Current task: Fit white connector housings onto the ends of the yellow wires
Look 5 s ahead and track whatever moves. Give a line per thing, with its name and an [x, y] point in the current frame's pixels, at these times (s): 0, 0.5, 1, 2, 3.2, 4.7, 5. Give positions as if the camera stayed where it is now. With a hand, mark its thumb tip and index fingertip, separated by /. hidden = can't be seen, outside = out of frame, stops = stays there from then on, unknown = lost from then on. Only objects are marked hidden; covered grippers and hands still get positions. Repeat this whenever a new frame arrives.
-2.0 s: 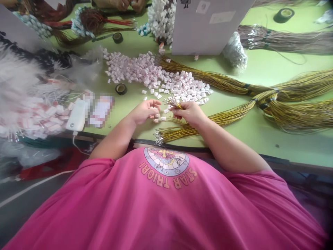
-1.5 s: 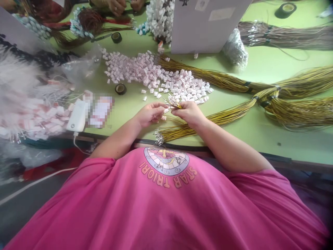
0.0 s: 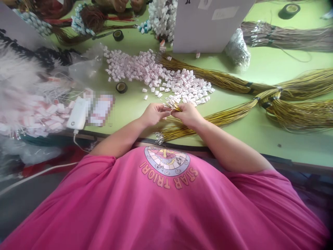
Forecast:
left hand: [171, 113]/[171, 112] [151, 105]/[153, 98] [161, 107]/[161, 105] [164, 110]/[163, 106] [157, 107]/[159, 105] [165, 111]/[165, 108] [170, 113]/[170, 111]

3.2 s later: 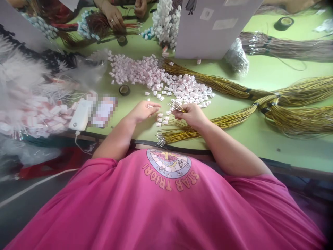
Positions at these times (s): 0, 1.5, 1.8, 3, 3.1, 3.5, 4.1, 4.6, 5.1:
left hand: [160, 110]/[161, 108] [167, 114]/[167, 111] [172, 116]/[171, 115] [165, 110]/[166, 111] [166, 108]/[165, 112] [166, 111]/[166, 109] [169, 114]/[167, 113] [165, 118]/[165, 116] [166, 114]/[165, 112]

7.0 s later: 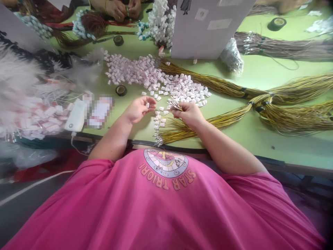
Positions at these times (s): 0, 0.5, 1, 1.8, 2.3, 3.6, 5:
left hand: [152, 111]/[155, 104] [162, 107]/[163, 110] [165, 113]/[163, 109] [150, 105]/[152, 100] [155, 100]/[156, 96] [171, 115]/[167, 114] [164, 113]/[163, 109]

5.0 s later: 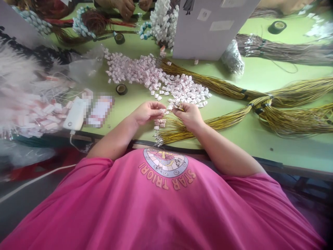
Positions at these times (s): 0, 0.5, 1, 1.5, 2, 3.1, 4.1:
pile of white connector housings: [157, 79] [157, 79] [157, 79] [157, 79] hidden [163, 89] [163, 89]
left hand: [164, 113]/[164, 109] [168, 111]/[166, 108] [170, 116]/[169, 113] [134, 56]/[129, 50] unknown

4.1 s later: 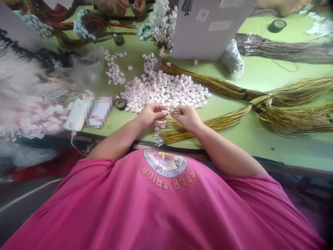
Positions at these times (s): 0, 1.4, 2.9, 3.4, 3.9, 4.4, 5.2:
left hand: [168, 114]/[166, 111] [161, 114]/[162, 112] [168, 118]/[168, 117] [140, 106]/[143, 107] [167, 114]/[164, 110] [172, 116]/[168, 113] [171, 118]/[168, 115]

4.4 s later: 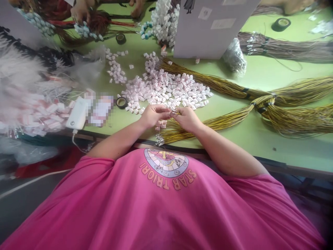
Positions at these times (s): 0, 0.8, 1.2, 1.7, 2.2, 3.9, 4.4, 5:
left hand: [173, 115]/[169, 112] [172, 117]/[169, 114] [171, 117]/[170, 114] [136, 104]/[139, 105] [167, 116]/[166, 113] [170, 117]/[168, 115] [144, 113]/[143, 109] [165, 116]/[165, 112]

